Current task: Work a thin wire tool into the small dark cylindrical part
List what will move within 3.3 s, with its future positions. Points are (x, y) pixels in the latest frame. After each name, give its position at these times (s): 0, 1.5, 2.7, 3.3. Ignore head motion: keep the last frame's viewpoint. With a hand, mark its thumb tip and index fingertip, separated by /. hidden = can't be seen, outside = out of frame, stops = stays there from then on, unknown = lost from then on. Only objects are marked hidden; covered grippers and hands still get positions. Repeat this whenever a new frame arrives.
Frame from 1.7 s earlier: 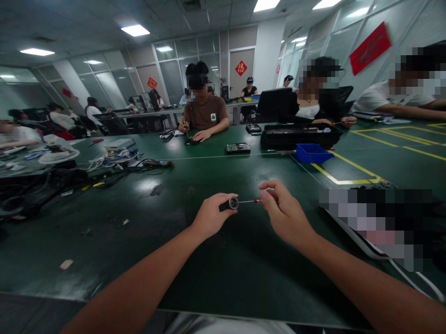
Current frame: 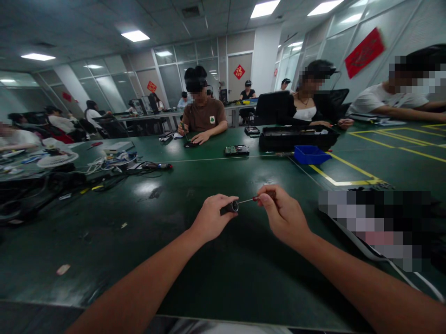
left hand: (235, 214)/(240, 198) (233, 214)/(238, 199) (237, 216)/(234, 209) (240, 210)/(235, 210)

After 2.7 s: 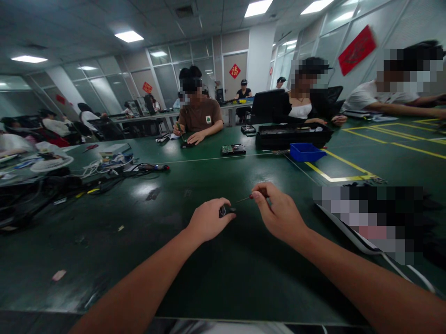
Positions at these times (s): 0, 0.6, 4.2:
left hand: (234, 215)/(232, 208) (238, 209)/(233, 209) (45, 199)/(46, 191)

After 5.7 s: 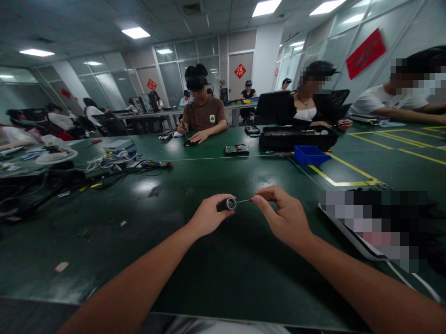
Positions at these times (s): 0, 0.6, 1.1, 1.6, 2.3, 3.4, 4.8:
thin red-handled screwdriver tool: (251, 199) (250, 201) (251, 203) (254, 194) (252, 199) (253, 198) (263, 187)
small dark cylindrical part: (228, 204) (227, 204) (227, 204) (229, 203) (228, 204) (226, 205) (225, 186)
left hand: (233, 212)/(235, 198) (232, 211)/(236, 199) (231, 211)/(235, 198) (231, 210)/(236, 196) (231, 211)/(236, 196) (229, 211)/(233, 198) (231, 190)/(230, 187)
right hand: (256, 197)/(255, 197) (254, 202)/(250, 200) (254, 201)/(247, 196) (261, 187)/(256, 189) (258, 193)/(253, 194) (256, 195)/(252, 195) (270, 187)/(264, 185)

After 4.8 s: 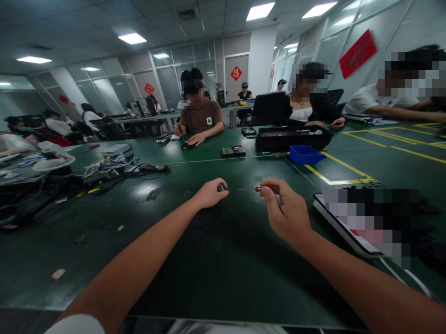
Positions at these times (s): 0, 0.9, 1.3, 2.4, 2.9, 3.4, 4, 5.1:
thin red-handled screwdriver tool: (257, 188) (254, 192) (252, 194) (252, 194) (251, 194) (250, 195) (248, 205) (246, 200)
small dark cylindrical part: hidden hidden hidden hidden hidden hidden (206, 189) (226, 202)
right hand: (263, 188)/(259, 186) (259, 191)/(255, 188) (257, 191)/(253, 189) (257, 191)/(253, 189) (257, 192)/(253, 190) (255, 192)/(251, 191) (249, 199)/(247, 201) (249, 198)/(250, 199)

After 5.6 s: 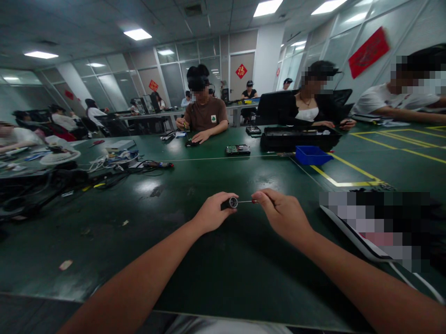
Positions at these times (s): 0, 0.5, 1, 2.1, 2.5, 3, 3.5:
left hand: (235, 210)/(239, 199) (234, 209)/(238, 197) (232, 208)/(238, 195) (232, 211)/(239, 198) (233, 212)/(240, 199) (230, 207)/(233, 198) (232, 207)/(228, 203)
right hand: (257, 195)/(252, 199) (257, 194)/(254, 192) (266, 182)/(262, 188) (257, 193)/(254, 195) (255, 195)/(252, 196) (257, 193)/(253, 195) (258, 192)/(254, 194)

